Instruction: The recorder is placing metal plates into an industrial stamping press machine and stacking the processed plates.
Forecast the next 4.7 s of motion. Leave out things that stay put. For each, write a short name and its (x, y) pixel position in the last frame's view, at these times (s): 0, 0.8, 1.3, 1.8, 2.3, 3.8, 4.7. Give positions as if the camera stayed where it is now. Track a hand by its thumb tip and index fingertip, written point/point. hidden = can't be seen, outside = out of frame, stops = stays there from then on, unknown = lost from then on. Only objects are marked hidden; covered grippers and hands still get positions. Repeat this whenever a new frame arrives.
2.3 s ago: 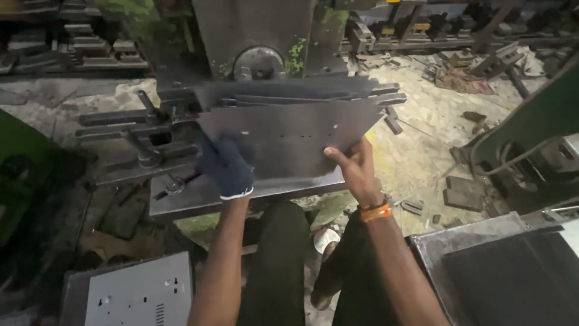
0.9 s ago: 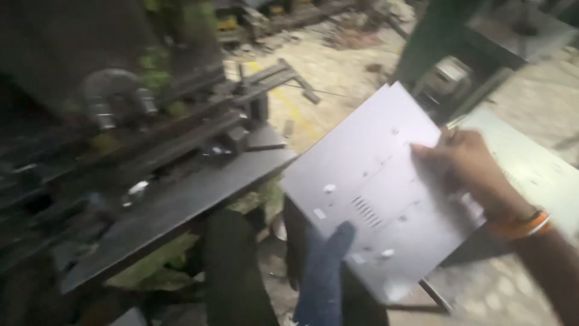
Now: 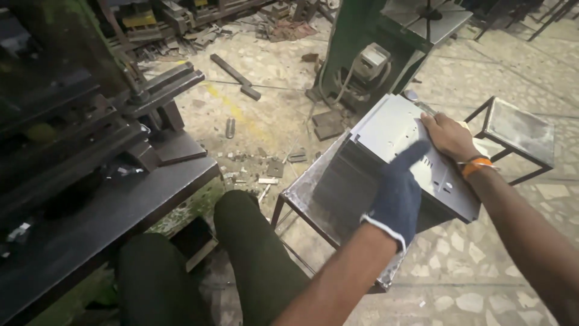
left hand: (421, 146)/(425, 140) (401, 161)/(401, 166) (156, 258)/(158, 234) outside outside (10, 238)/(21, 227) (64, 262)/(69, 234)
right hand: (425, 115)/(434, 124) (425, 109)/(437, 110) (207, 239)/(203, 230) outside outside (123, 173)/(118, 167) (105, 238)/(50, 199)

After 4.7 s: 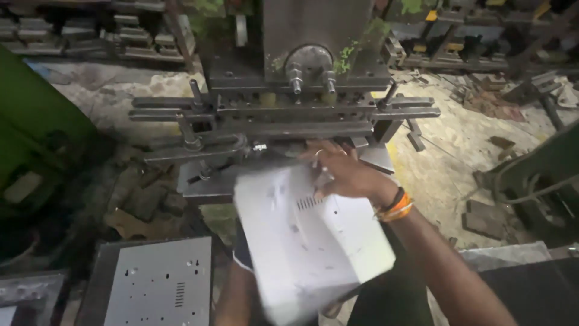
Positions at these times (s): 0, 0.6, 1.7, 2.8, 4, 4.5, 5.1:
punched metal plate: (312, 237) (312, 169) (293, 169) (288, 231) stops
punched metal plate: (158, 290) (158, 290) (158, 290) (148, 301) (302, 165) (297, 161) (297, 169)
left hand: (285, 195)/(290, 179) (273, 172)/(280, 161) (236, 181)/(248, 176) (126, 295)/(78, 319) (264, 163)/(267, 160) (254, 154)/(255, 150) (253, 154)/(256, 152)
right hand: (313, 198)/(301, 151) (354, 167)/(349, 161) (335, 163)/(334, 155) (177, 312)/(176, 309) (345, 157)/(346, 161) (338, 153)/(342, 163) (330, 152)/(341, 152)

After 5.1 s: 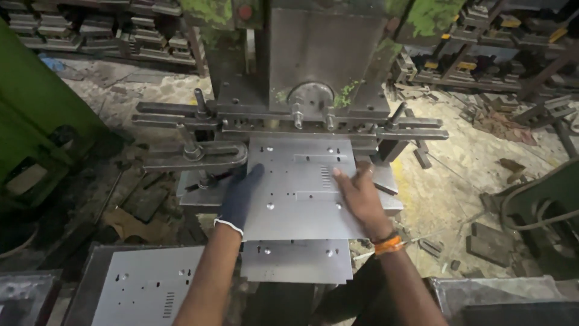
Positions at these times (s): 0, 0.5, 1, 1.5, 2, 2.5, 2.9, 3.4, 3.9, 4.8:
punched metal plate: (303, 186) (318, 256) (313, 188) (299, 178) (298, 186) (284, 261) stops
punched metal plate: (147, 297) (147, 297) (147, 297) (147, 297) (147, 297) (147, 297) (148, 312) (146, 298) (296, 228) (302, 186)
left hand: (260, 167)/(262, 165) (293, 226)/(305, 211) (275, 186)/(286, 178) (239, 172)/(255, 167) (209, 218)/(220, 211) (149, 251)/(159, 239) (104, 311)/outside (116, 318)/outside (247, 244)/(254, 232) (259, 175)/(260, 169)
right hand: (338, 170)/(350, 170) (308, 229)/(301, 171) (356, 178)/(352, 177) (348, 166)/(351, 179) (343, 169)/(349, 183) (331, 206)/(340, 189) outside/(167, 302) outside/(164, 317) (344, 243)/(343, 243) (350, 187)/(343, 186)

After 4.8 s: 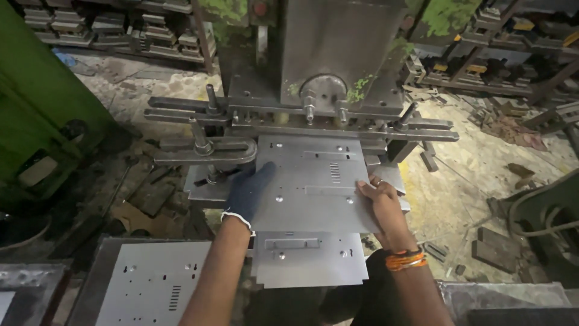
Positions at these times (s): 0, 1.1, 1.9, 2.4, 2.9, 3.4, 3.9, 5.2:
punched metal plate: (312, 181) (326, 241) (314, 181) (311, 185) (292, 242) stops
punched metal plate: (152, 292) (152, 292) (152, 292) (152, 292) (152, 292) (154, 300) (176, 293) (311, 181)
left hand: (271, 168)/(272, 162) (293, 244)/(302, 225) (275, 166)/(280, 160) (261, 181)/(266, 178) (179, 233)/(170, 226) (133, 290)/(108, 309) (129, 318)/(123, 316) (271, 168)/(271, 162)
right hand: (361, 183)/(354, 182) (341, 219)/(365, 176) (358, 173)/(361, 182) (353, 176)/(355, 163) (266, 243)/(262, 226) outside/(168, 312) (207, 296)/(200, 282) (353, 171)/(357, 167)

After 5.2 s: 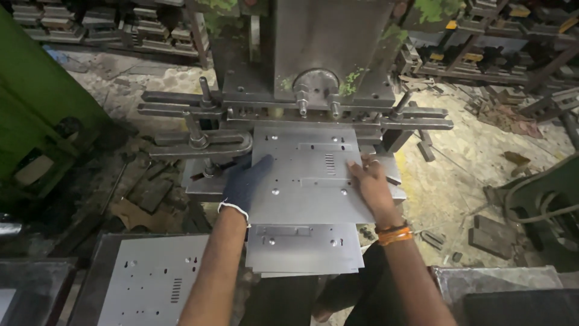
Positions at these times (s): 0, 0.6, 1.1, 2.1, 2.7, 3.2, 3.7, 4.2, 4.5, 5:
punched metal plate: (309, 174) (305, 252) (324, 218) (309, 177) (289, 249) stops
punched metal plate: (154, 286) (154, 286) (154, 286) (154, 286) (154, 286) (154, 300) (183, 282) (315, 181) (308, 175) (307, 177)
left hand: (269, 162)/(269, 156) (284, 216)/(290, 191) (274, 215)/(286, 183) (244, 177)/(257, 171) (153, 231)/(164, 226) (140, 296)/(98, 308) (157, 305)/(154, 287) (282, 181)/(284, 166) (270, 168)/(271, 155) (267, 167)/(269, 160)
right hand: (352, 162)/(356, 159) (301, 212)/(302, 163) (376, 190)/(398, 173) (351, 162)/(348, 157) (283, 217)/(277, 203) (172, 323)/(179, 309) (231, 305)/(230, 278) (366, 182)/(359, 176) (356, 171)/(349, 167) (351, 170)/(354, 163)

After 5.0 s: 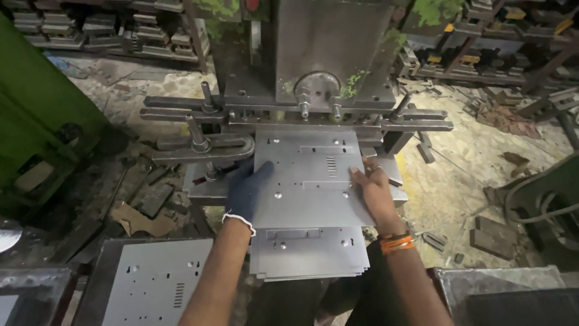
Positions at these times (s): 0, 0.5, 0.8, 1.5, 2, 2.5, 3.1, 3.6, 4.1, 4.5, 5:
punched metal plate: (310, 177) (295, 225) (319, 254) (314, 176) (313, 175) (308, 221) stops
punched metal plate: (157, 290) (157, 290) (157, 290) (157, 290) (157, 290) (157, 290) (153, 304) (149, 294) (293, 232) (315, 178) (308, 179)
left hand: (270, 168)/(272, 161) (280, 223)/(287, 204) (275, 257)/(291, 227) (272, 174)/(277, 170) (255, 190)/(252, 177) (194, 211)/(206, 202) (136, 299)/(92, 317) (132, 296)/(117, 310) (254, 250)/(258, 234) (274, 176)/(276, 172) (264, 173)/(265, 168)
right hand: (354, 170)/(356, 163) (315, 201)/(310, 166) (310, 218)/(323, 171) (362, 169)/(363, 162) (356, 168)/(358, 161) (362, 183)/(369, 167) (178, 316)/(177, 317) (169, 311)/(173, 302) (341, 231)/(343, 219) (362, 175)/(360, 180) (354, 174)/(357, 183)

